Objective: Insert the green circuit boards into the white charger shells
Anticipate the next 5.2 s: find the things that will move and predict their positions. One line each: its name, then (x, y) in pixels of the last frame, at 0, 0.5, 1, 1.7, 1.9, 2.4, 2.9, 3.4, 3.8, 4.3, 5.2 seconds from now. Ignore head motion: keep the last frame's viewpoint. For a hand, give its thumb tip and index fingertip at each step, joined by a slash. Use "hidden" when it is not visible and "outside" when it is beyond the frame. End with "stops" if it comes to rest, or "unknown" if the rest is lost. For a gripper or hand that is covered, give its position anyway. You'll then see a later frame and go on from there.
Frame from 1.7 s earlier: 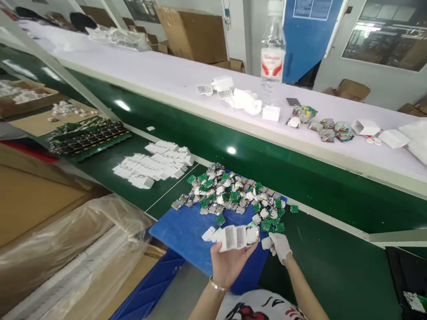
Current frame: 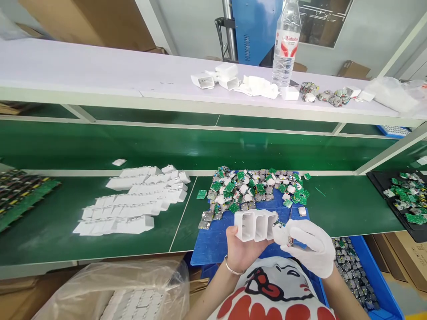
row of three white charger shells: (256, 225) (254, 222) (252, 222) (259, 219) (261, 216) (265, 223) (265, 221) (260, 219) (254, 217) (231, 212) (247, 219)
small circuit board with white cover: (281, 235) (278, 230) (276, 226) (277, 220) (276, 217) (281, 226) (280, 221) (274, 218) (267, 218) (242, 211) hidden
left hand: (238, 226)/(260, 215) (237, 223)/(256, 214) (236, 223)/(254, 215) (247, 218)/(258, 210) (249, 212)/(264, 211) (251, 218)/(269, 215) (253, 219)/(267, 215) (250, 215)/(263, 212) (240, 215)/(255, 209) (220, 212)/(234, 205) (236, 218)/(247, 212)

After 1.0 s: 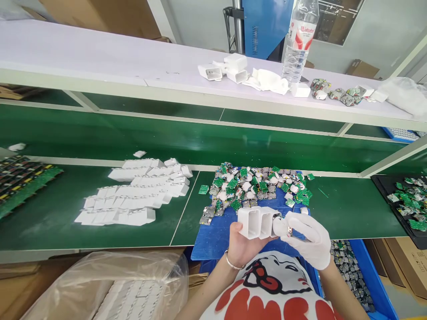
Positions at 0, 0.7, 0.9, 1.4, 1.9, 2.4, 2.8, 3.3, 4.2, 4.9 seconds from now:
row of three white charger shells: (258, 222) (265, 219) (267, 216) (271, 224) (271, 221) (266, 219) (259, 217) (235, 210) (251, 218) (253, 226)
small circuit board with white cover: (282, 227) (283, 221) (282, 218) (287, 228) (286, 222) (279, 219) (272, 218) (247, 209) hidden hidden
small circuit board with white cover: hidden hidden hidden hidden hidden hidden hidden hidden (268, 221) (268, 233)
left hand: (242, 223)/(260, 215) (252, 217)/(263, 209) (254, 212)/(270, 211) (257, 218)/(275, 215) (258, 219)/(273, 215) (255, 215)/(269, 212) (245, 213)/(260, 208) (224, 209)/(238, 203) (240, 216)/(251, 211) (245, 228)/(257, 217)
right hand: (288, 234)/(288, 220) (289, 227)/(279, 221) (282, 226)/(281, 211) (297, 229)/(290, 214) (283, 224)/(282, 209) (278, 219)/(277, 201) (290, 211)/(284, 201) unknown

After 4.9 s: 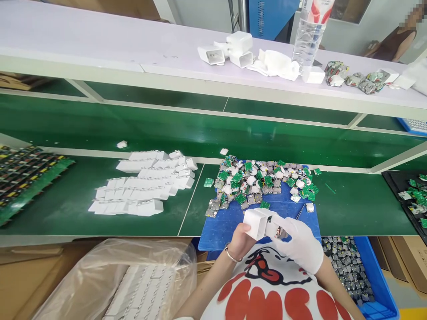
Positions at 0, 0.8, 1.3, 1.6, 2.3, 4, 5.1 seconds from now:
small circuit board with white cover: (274, 231) (271, 220) (272, 218) (270, 220) (273, 236) (263, 227) hidden
small circuit board with white cover: (310, 207) (310, 207) (310, 207) (310, 207) (310, 207) (310, 208) (271, 233)
left hand: (251, 225)/(263, 213) (255, 215)/(267, 218) (250, 214)/(265, 212) (250, 215)/(262, 212) (250, 231)/(265, 216) (249, 223)/(265, 219) (256, 228)/(274, 219)
right hand: (270, 230)/(268, 225) (278, 221)/(278, 210) (276, 218)/(276, 209) (274, 220)/(272, 211) (276, 230)/(274, 220) (307, 208)/(312, 205) (275, 236)/(266, 228)

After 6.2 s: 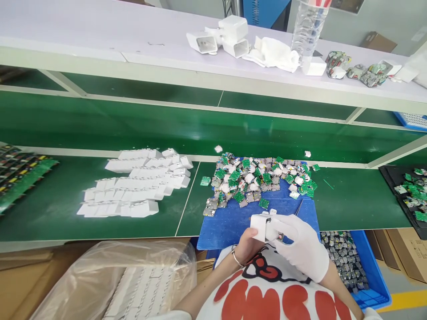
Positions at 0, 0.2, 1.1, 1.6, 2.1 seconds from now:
row of three white charger shells: (262, 228) (264, 227) (268, 230) (270, 232) (293, 242)
small circuit board with white cover: hidden hidden (281, 245) (292, 246) (303, 247)
small circuit board with white cover: (273, 232) (275, 230) (274, 231) (276, 233) (289, 237)
left hand: (260, 230)/(279, 218) (262, 230)/(279, 223) (260, 229)/(276, 227) (260, 230)/(277, 233) (281, 235)/(298, 240)
right hand: (274, 236)/(259, 231) (275, 235)/(265, 232) (280, 241)/(276, 224) (280, 247)/(274, 227) (303, 241)/(292, 218)

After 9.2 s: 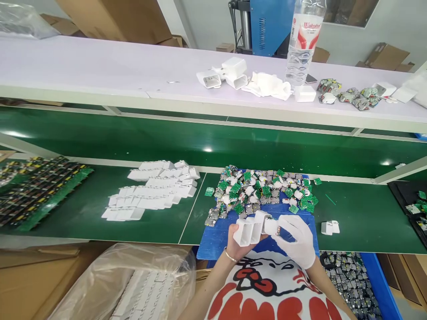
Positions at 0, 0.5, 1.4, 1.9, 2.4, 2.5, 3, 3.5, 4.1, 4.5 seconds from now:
row of three white charger shells: (252, 230) (253, 234) (257, 236) (257, 233) (226, 226) (230, 227) (237, 227) (241, 226) (240, 230) (243, 235)
small circuit board with white cover: (271, 227) (271, 228) (272, 231) (270, 226) (237, 218) (241, 219) (248, 219) (252, 221) (251, 224) (256, 222)
small green circuit board with white cover: (262, 216) (262, 216) (262, 216) (262, 216) (262, 216) (264, 218) (268, 220) (271, 223) (273, 223) (254, 239)
left hand: (241, 224)/(252, 219) (242, 229)/(254, 220) (245, 229)/(259, 225) (249, 226)/(257, 228) (217, 226)/(225, 220) (220, 227)/(229, 222) (227, 225)/(235, 222) (231, 225)/(239, 222) (231, 229)/(240, 226) (233, 232)/(242, 227)

